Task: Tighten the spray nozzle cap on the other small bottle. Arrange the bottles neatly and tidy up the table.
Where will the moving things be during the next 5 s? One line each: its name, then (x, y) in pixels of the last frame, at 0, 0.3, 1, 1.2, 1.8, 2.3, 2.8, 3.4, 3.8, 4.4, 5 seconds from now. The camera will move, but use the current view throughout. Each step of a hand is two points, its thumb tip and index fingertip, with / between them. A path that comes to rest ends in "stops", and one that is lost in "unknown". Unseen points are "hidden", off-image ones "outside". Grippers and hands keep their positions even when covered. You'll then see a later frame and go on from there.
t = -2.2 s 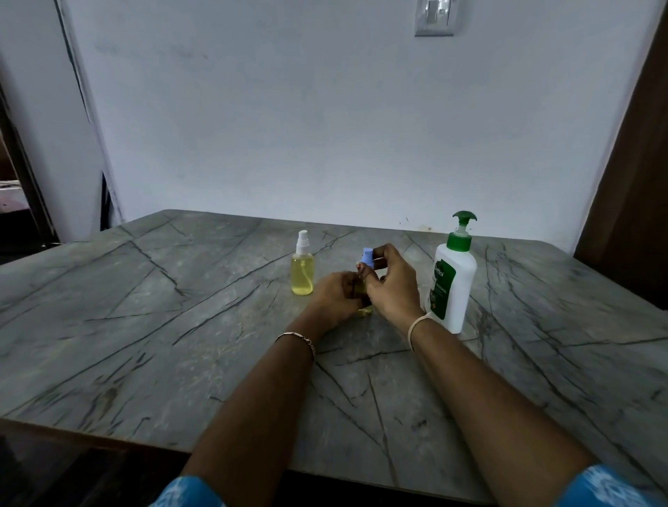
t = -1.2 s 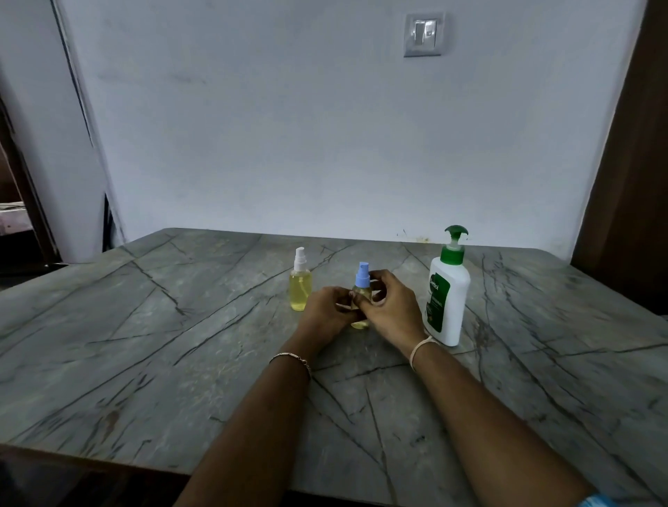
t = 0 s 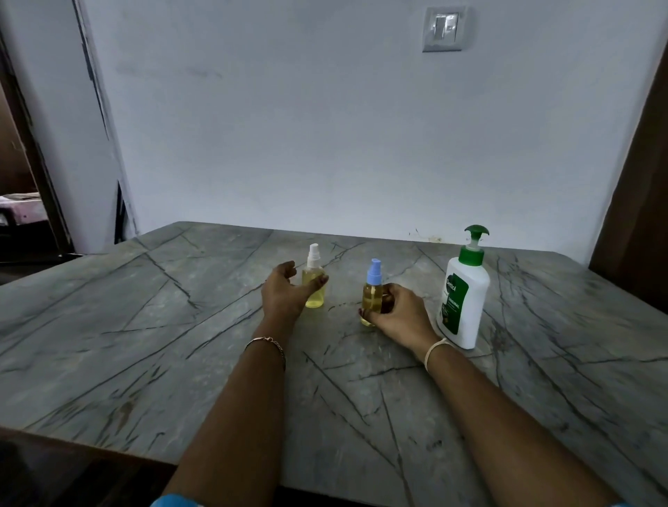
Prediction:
left hand: (326, 276)/(293, 262) (328, 291)/(306, 275) (327, 301)/(304, 282) (326, 301)/(303, 282) (325, 300)/(307, 283) (325, 302)/(303, 281) (330, 301)/(308, 277) (319, 318)/(290, 287) (345, 334)/(330, 312) (368, 333)/(355, 308) (385, 314)/(358, 278)
right hand: (358, 311)/(370, 296) (358, 309)/(370, 295) (361, 306)/(374, 290) (359, 306)/(374, 287) (360, 311)/(377, 283) (361, 312)/(380, 281) (363, 317)/(386, 278) (367, 325)/(390, 287) (423, 316)/(422, 313) (453, 317)/(504, 302) (441, 324)/(458, 295)

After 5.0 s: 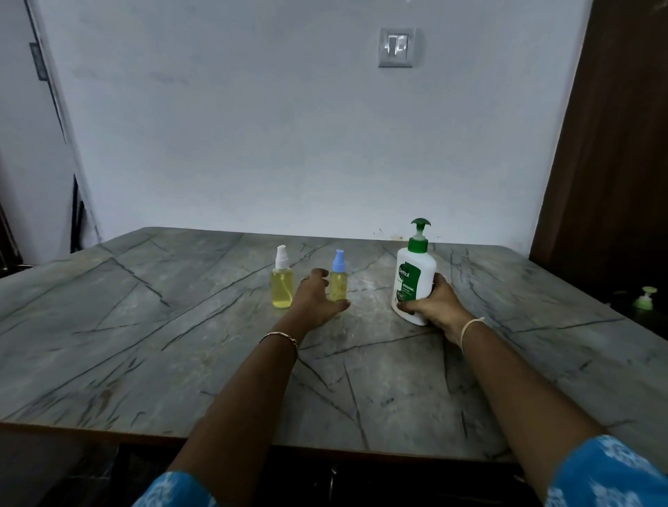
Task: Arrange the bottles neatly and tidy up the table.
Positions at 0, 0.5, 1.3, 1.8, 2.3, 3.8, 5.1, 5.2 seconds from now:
white and green Dettol pump bottle: (413, 279) (408, 275) (407, 275) (406, 275) (408, 276) (410, 276) (408, 250) (408, 253)
left hand: (350, 302)/(324, 271) (348, 302)/(323, 276) (346, 303)/(329, 282) (348, 305)/(328, 282) (348, 308)/(329, 285) (349, 310)/(329, 272) (410, 258)/(390, 237) (411, 261)/(394, 246)
right hand: (398, 308)/(413, 283) (406, 307)/(401, 285) (396, 308)/(394, 287) (396, 309)/(394, 288) (397, 307)/(396, 285) (405, 300)/(436, 272) (403, 217)/(403, 218) (406, 224)/(403, 217)

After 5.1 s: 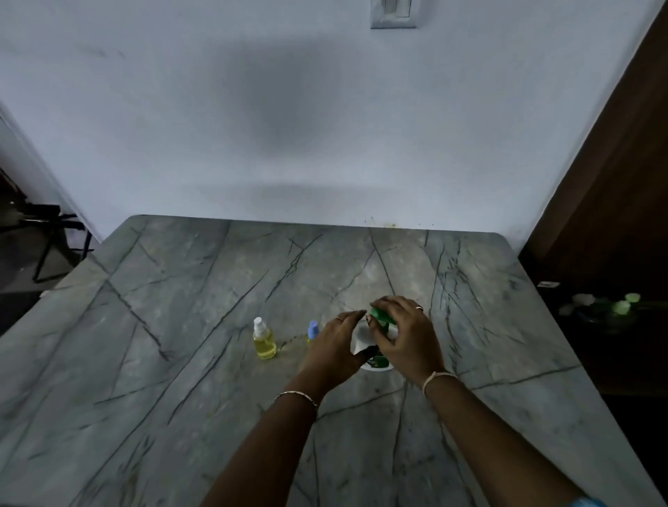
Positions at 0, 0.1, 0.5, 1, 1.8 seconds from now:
left hand: (376, 348)/(363, 310) (378, 346)/(366, 315) (373, 341)/(371, 320) (372, 339)/(369, 325) (374, 337)/(365, 317)
right hand: (369, 318)/(373, 305) (374, 320)/(373, 303) (374, 316)/(375, 300) (373, 315)/(376, 300) (383, 325)/(383, 300)

